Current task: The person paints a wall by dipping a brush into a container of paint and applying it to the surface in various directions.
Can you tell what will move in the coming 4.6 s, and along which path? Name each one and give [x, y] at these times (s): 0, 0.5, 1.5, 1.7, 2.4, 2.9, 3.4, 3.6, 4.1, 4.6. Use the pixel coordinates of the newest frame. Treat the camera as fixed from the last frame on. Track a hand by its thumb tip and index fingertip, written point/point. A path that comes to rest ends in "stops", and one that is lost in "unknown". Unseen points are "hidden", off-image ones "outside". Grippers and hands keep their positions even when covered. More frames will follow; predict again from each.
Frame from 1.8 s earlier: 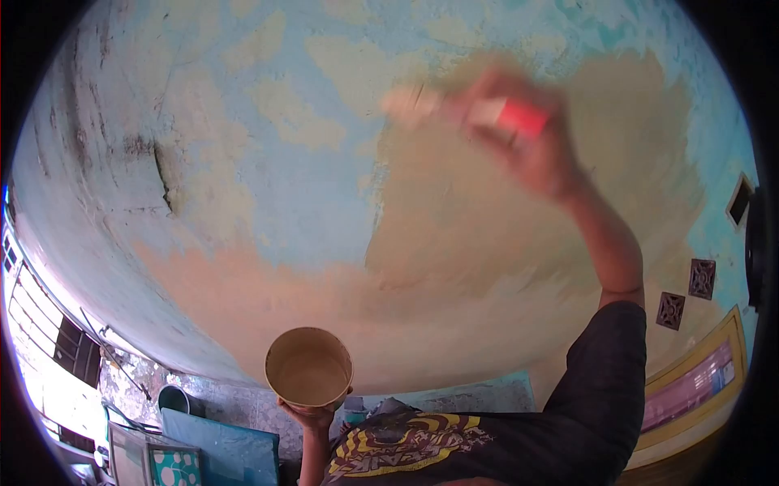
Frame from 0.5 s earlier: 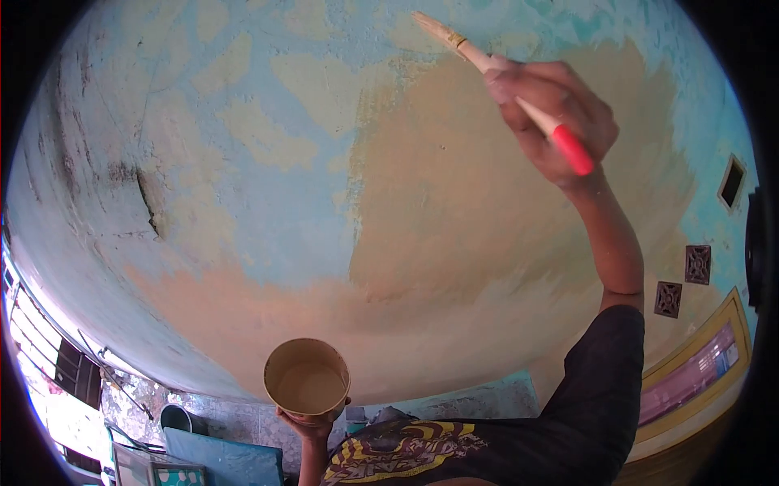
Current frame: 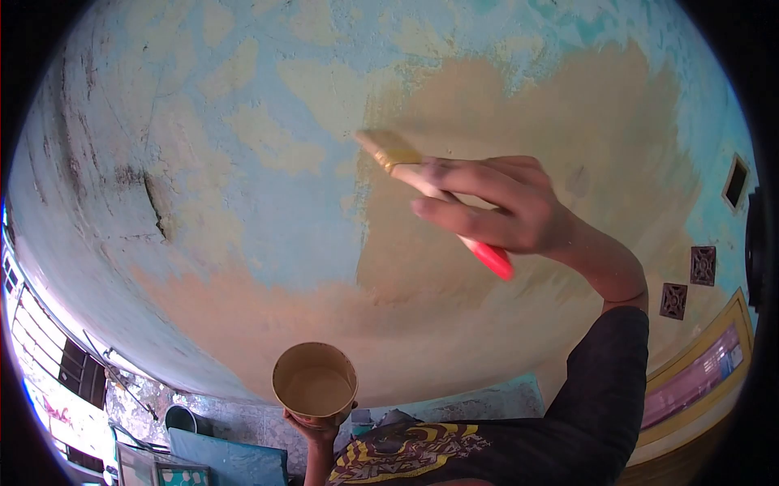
paintbrush with red-tipped wooden handle: [422, 185] [427, 120] [348, 389] [361, 363] [388, 358] [377, 366] [378, 364] [378, 366] [369, 312] [364, 301]
round paint container: [314, 382] [312, 381] [328, 385] [335, 385] [331, 379] [327, 383] [328, 381] [328, 382] [333, 381] [328, 386]
left hand: [288, 410]/[302, 382] [292, 411]/[307, 379] [295, 411]/[317, 391] [292, 405]/[316, 382] [289, 406]/[314, 382] [288, 414]/[309, 389] [287, 411]/[310, 385] stops
right hand: [442, 191]/[424, 187] [445, 136]/[435, 135] [352, 388]/[352, 385] [363, 370]/[365, 365] [396, 351]/[399, 350] [384, 360]/[388, 358] [387, 362]/[389, 359] [385, 364]/[384, 359] [379, 324]/[377, 317] [383, 315]/[371, 309]

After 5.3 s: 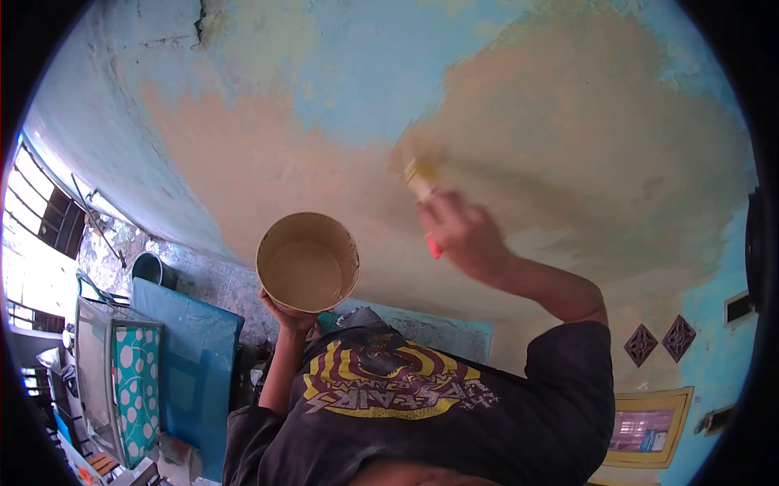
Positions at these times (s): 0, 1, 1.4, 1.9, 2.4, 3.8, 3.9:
paintbrush with red-tipped wooden handle: [422, 192] [517, 67] [394, 197] [516, 66] [646, 8] [632, 41] [647, 54]
left hand: [260, 284]/[290, 257] [260, 289]/[284, 255] [256, 285]/[284, 256] [256, 288]/[278, 253] [251, 278]/[281, 247] [287, 289]/[297, 240] [278, 285]/[290, 236]
right hand: [433, 220]/[429, 210] [523, 86]/[509, 45] [409, 203]/[404, 196] [521, 105]/[516, 97] [642, 36]/[647, 28] [631, 77]/[628, 61] [648, 87]/[649, 71]

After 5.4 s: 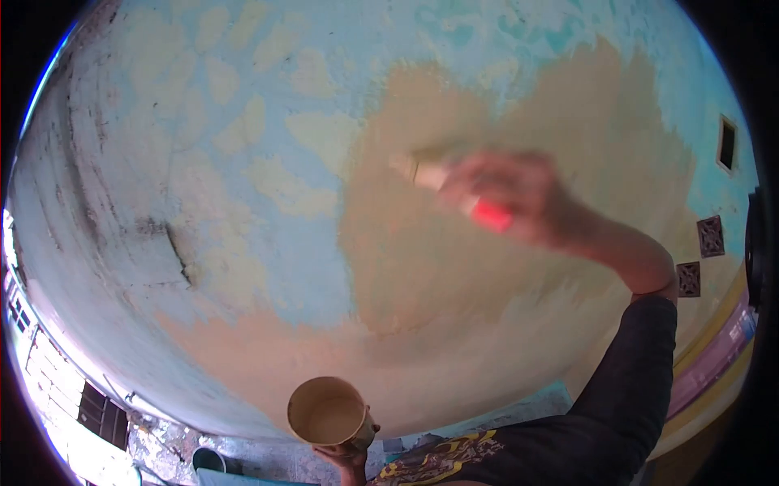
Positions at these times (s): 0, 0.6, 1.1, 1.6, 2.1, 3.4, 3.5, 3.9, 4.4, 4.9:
paintbrush with red-tipped wooden handle: [441, 181] [509, 129] [572, 55] [548, 141] [559, 127] [442, 387] [438, 385] [484, 361] [523, 344] [515, 343]
round paint container: [327, 412] [329, 413] [363, 406] [381, 403] [389, 405] [407, 394] [413, 393] [423, 383] [415, 382] [416, 384]
left hand: [313, 445]/[328, 408] [317, 443]/[330, 405] [353, 437]/[354, 394] [366, 427]/[378, 388] [372, 430]/[381, 392] [402, 403]/[420, 382] [405, 398]/[425, 379] [416, 393]/[436, 376] [411, 396]/[427, 379] [414, 392]/[426, 374]
right hand: [464, 201]/[459, 200] [521, 163]/[511, 155] [577, 63]/[575, 51] [552, 156]/[555, 148] [570, 148]/[570, 143] [445, 389]/[446, 388] [445, 386]/[449, 387] [490, 362]/[489, 360] [525, 348]/[521, 341] [518, 344]/[514, 338]

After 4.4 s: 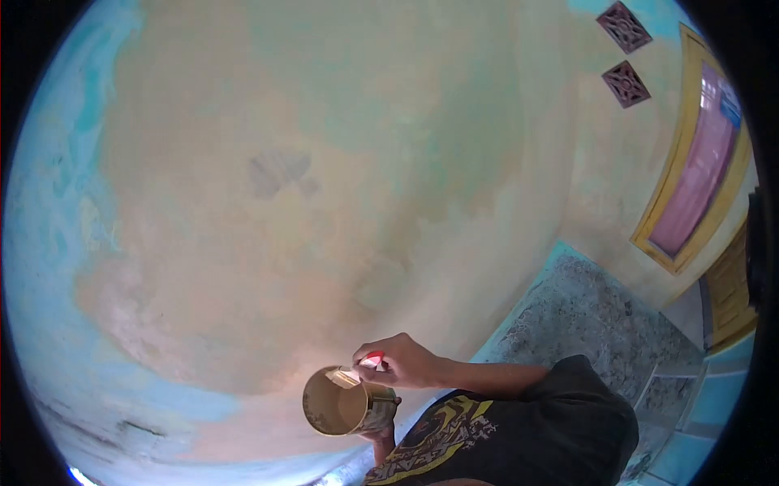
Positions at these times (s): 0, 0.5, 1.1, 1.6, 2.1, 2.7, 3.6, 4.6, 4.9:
paintbrush with red-tipped wooden handle: [358, 371] [361, 363] [351, 384] [328, 403] [303, 427] [294, 422] [285, 430] [238, 424] [118, 405]
round paint container: [341, 402] [341, 405] [340, 419] [335, 420] [329, 443] [324, 436] [320, 441] [317, 448] [318, 449]
left hand: [339, 419]/[356, 390] [338, 417]/[350, 386] [331, 444]/[341, 407] [325, 457]/[329, 425] [323, 479]/[325, 450] [318, 473]/[318, 446] [321, 476]/[317, 452] [314, 482]/[309, 457] [316, 483]/[310, 458]
right hand: [359, 377]/[359, 364] [361, 365]/[362, 354] [350, 378]/[356, 374] [327, 395]/[335, 391] [299, 421]/[304, 417] [291, 419]/[296, 414] [283, 428]/[286, 424] [249, 426]/[244, 428] [123, 403]/[119, 409]

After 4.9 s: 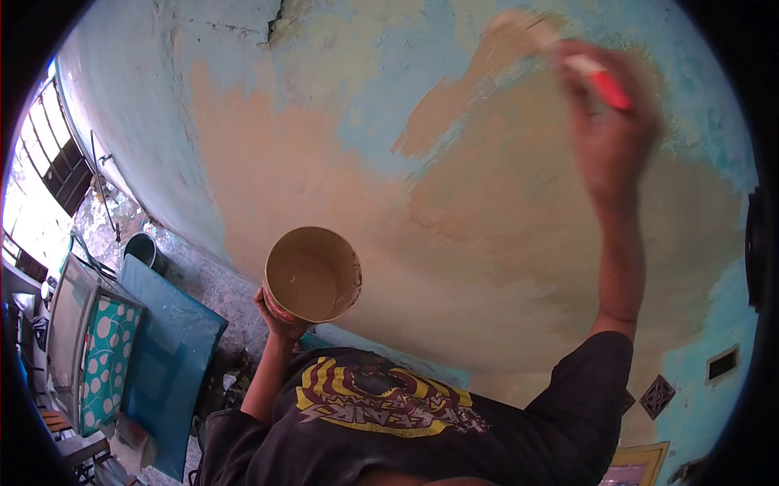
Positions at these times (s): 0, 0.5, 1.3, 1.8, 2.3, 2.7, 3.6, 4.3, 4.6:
paintbrush with red-tipped wooden handle: [560, 51] [408, 187] [441, 179] [470, 174] [567, 118] [488, 150] [572, 89] [516, 129] [648, 51]
right hand: [559, 66]/[563, 56] [415, 193]/[411, 187] [446, 194]/[448, 185] [474, 195]/[473, 177] [547, 141]/[552, 130] [471, 197]/[468, 184] [572, 129]/[575, 118] [517, 144]/[513, 141] [648, 51]/[649, 47]

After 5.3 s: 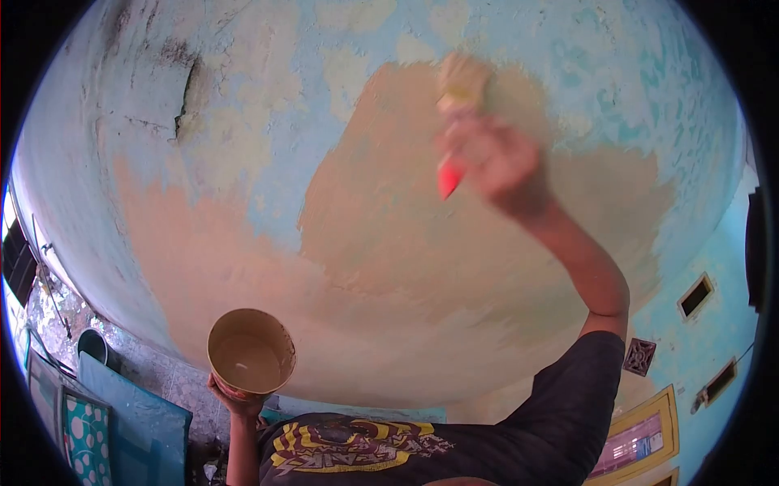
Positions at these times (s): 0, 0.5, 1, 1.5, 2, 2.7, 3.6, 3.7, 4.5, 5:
paintbrush with red-tipped wooden handle: [459, 119] [520, 80] [515, 50] [466, 99] [448, 128] [540, 82] [440, 111] [437, 112] [451, 162] [461, 103]
right hand: [458, 148]/[451, 140] [528, 74]/[525, 67] [520, 46]/[524, 38] [471, 116]/[472, 108] [461, 145]/[454, 130] [548, 95]/[550, 88] [440, 136]/[439, 139] [437, 124]/[436, 127] [449, 191]/[449, 192] [448, 131]/[454, 136]

